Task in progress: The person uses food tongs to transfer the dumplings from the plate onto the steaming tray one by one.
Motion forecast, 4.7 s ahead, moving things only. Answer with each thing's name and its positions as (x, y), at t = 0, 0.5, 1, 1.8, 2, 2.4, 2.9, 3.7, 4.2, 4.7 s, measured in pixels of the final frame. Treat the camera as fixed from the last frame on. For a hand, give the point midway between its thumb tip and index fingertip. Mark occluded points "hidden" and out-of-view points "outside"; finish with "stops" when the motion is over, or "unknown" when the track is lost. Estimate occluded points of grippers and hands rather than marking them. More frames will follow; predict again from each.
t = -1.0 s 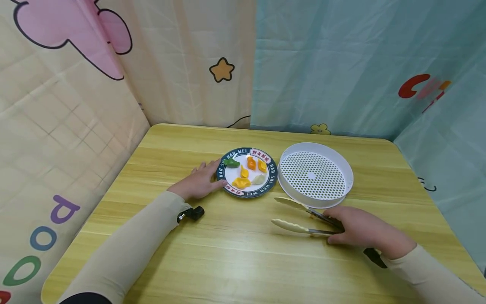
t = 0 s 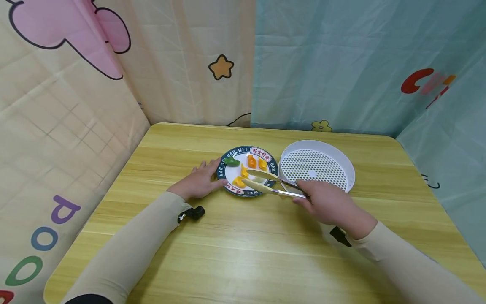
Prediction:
metal tongs with cream tips: (283, 187) (276, 187) (273, 187) (289, 172) (314, 165) (326, 170) (326, 171) (311, 169) (293, 180) (290, 178)
large yellow dumpling: (239, 182) (239, 182) (242, 180) (258, 159) (282, 147) (298, 152) (298, 155) stops
right hand: (296, 201) (289, 200) (284, 197) (305, 188) (323, 178) (338, 183) (338, 184) (326, 184) (305, 186) (302, 183)

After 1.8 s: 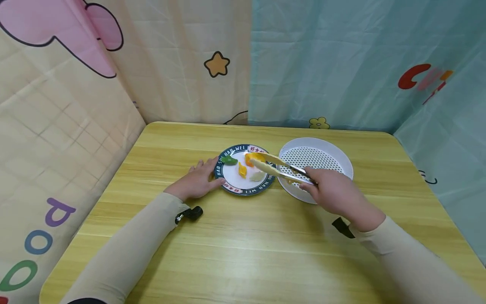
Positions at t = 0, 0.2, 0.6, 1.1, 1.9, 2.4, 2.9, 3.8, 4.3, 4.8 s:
metal tongs with cream tips: (287, 171) (312, 163) (324, 167) (324, 168) (309, 167) (291, 178) (288, 176) (286, 177) (292, 174) (321, 164)
large yellow dumpling: (256, 158) (280, 145) (296, 150) (296, 153) stops
white dumpling: (257, 177) (257, 177) (257, 177) (257, 177) (257, 177) (257, 177) (257, 177) (256, 175) (259, 166) (288, 152)
right hand: (303, 187) (322, 176) (337, 181) (336, 181) (324, 182) (304, 185) (300, 182) (300, 185) (308, 184) (339, 181)

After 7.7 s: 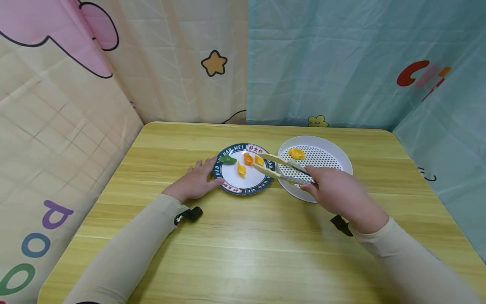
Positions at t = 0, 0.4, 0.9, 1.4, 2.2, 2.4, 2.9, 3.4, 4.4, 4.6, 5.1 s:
metal tongs with cream tips: (290, 172) (274, 177) (267, 179) (268, 179) (269, 180) (269, 180) (294, 164) (338, 160) (337, 166) stops
yellow dumpling: (241, 170) (241, 170) (241, 170) (241, 169) (242, 169) (242, 169) (264, 148) (311, 141) (313, 152) stops
right hand: (303, 185) (285, 187) (277, 187) (278, 190) (278, 187) (279, 188) (307, 176) (349, 178) stops

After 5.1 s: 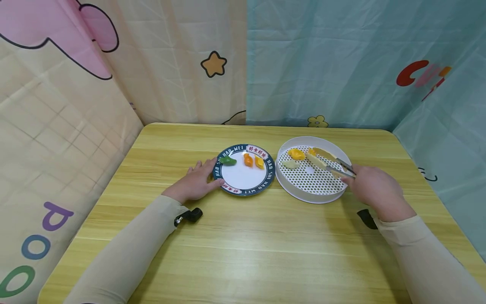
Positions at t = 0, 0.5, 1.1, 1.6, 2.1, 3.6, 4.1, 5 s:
metal tongs with cream tips: (336, 166) (331, 163) (291, 170) (284, 172) (283, 171) (281, 170) (282, 169) (337, 160)
yellow dumpling: (259, 162) (259, 162) (259, 162) (259, 162) (259, 161) (258, 160) (259, 158) (310, 141)
right hand: (349, 179) (340, 180) (301, 180) (295, 182) (294, 181) (293, 182) (295, 181) (349, 179)

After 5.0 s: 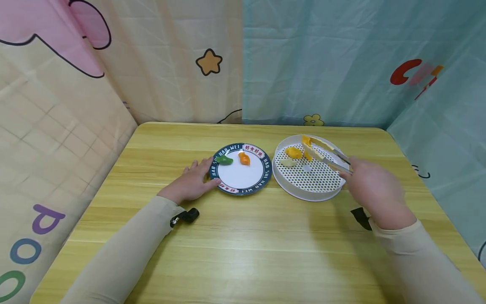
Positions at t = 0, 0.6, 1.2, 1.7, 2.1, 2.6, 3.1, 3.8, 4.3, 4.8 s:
metal tongs with cream tips: (334, 159) (345, 164) (343, 167) (343, 166) (342, 165) (330, 161) (286, 167) (268, 166) stops
yellow dumpling: (307, 140) (320, 147) (319, 152) stops
right hand: (345, 177) (357, 182) (356, 184) (355, 183) (355, 183) (341, 180) (296, 178) (279, 179) stops

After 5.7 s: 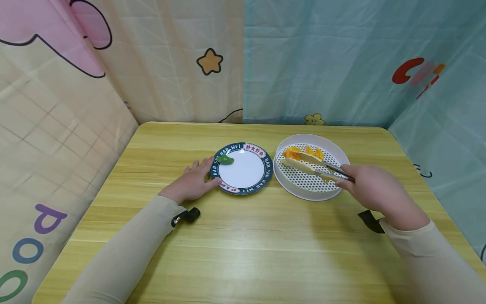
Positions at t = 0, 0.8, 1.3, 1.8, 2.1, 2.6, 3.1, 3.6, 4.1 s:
metal tongs with cream tips: (323, 170) (320, 177) (320, 177) (322, 178) (324, 177) (297, 167) (260, 159) (254, 163) (252, 165)
orange dumpling: (291, 155) (290, 169) (290, 169) (290, 171) (290, 171) (290, 171) hidden hidden hidden
right hand: (337, 181) (336, 184) (336, 184) (338, 184) (339, 184) (305, 174) (268, 170) (263, 172) (261, 172)

